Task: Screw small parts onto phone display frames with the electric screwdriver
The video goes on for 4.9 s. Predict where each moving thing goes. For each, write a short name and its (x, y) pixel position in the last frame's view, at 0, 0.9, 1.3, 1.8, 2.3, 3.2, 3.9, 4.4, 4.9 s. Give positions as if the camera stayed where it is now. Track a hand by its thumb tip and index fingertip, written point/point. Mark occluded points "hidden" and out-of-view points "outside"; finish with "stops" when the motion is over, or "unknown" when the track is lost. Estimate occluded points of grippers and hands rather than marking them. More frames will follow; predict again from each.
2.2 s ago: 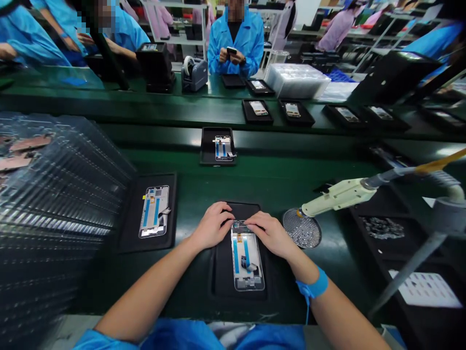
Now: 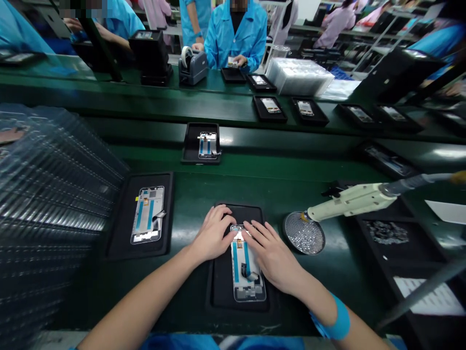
pale green electric screwdriver: (351, 201) (358, 202) (372, 227) (362, 225) (357, 223) (266, 222) (262, 222) (264, 221) (270, 231)
small metal cover plate: (240, 231) (253, 233) stops
left hand: (235, 230)/(238, 225) (239, 239)/(247, 227) (242, 235)/(250, 228) (244, 240)/(253, 237) (243, 241)/(251, 238) (255, 261)/(256, 239) (254, 262)/(256, 239) (254, 260)/(255, 240) (245, 238)/(246, 241)
right hand: (262, 253)/(240, 234) (323, 200)/(347, 179) (332, 214)/(340, 207) (329, 212)/(337, 207) (326, 211)/(333, 206) (259, 216)/(263, 206) (254, 216)/(260, 206) (256, 215)/(263, 205) (267, 224)/(272, 210)

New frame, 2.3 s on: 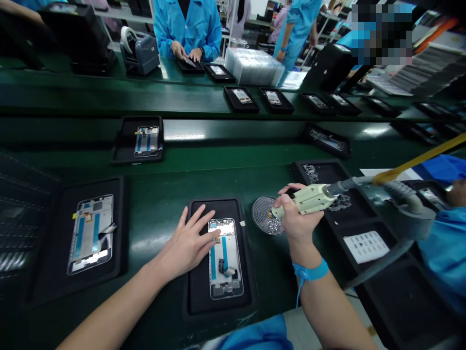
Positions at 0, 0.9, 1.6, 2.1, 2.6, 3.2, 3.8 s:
pale green electric screwdriver: (304, 200) (235, 213) (231, 213) (233, 213) (239, 223) (241, 222) (236, 215)
left hand: (212, 240)/(221, 233) (224, 257)/(225, 234) (224, 258)/(225, 234) (223, 257)/(223, 236) (210, 236)/(213, 239) (211, 237)/(212, 237) (221, 252)/(221, 237)
right hand: (282, 194)/(287, 188) (216, 212)/(219, 199) (212, 212)/(216, 200) (213, 210)/(218, 198) (221, 219)/(223, 203) (222, 220)/(224, 203) (216, 212)/(220, 200)

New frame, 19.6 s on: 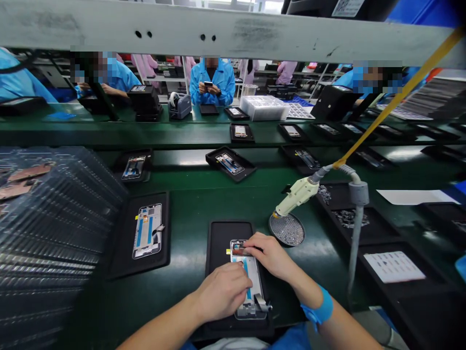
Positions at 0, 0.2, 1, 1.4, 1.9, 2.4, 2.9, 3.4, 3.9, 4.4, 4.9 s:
pale green electric screwdriver: (298, 195) (298, 195) (298, 195) (298, 195) (314, 206) (317, 207) (317, 207) (278, 211) (261, 217) (259, 218) (310, 214)
small copper-tinted metal cover plate: (241, 251) (241, 251) (237, 250) (248, 241) stops
left hand: (245, 288)/(252, 293) (245, 287)/(251, 292) (242, 252)/(243, 246) (242, 261)/(241, 246) (243, 263)/(248, 246) (244, 252)/(248, 240) (244, 252)/(249, 241) (247, 255)/(250, 242) (249, 257)/(251, 245) (249, 256)/(251, 246) (224, 256)/(219, 252)
right hand: (245, 245)/(241, 249) (246, 246)/(241, 250) (253, 269)/(239, 251) (294, 219)/(318, 203) (295, 201)/(300, 196) (298, 201)/(306, 199) (297, 202)/(304, 199) (264, 211)/(271, 203) (246, 219)/(252, 209) (245, 220)/(250, 210) (290, 213)/(296, 201)

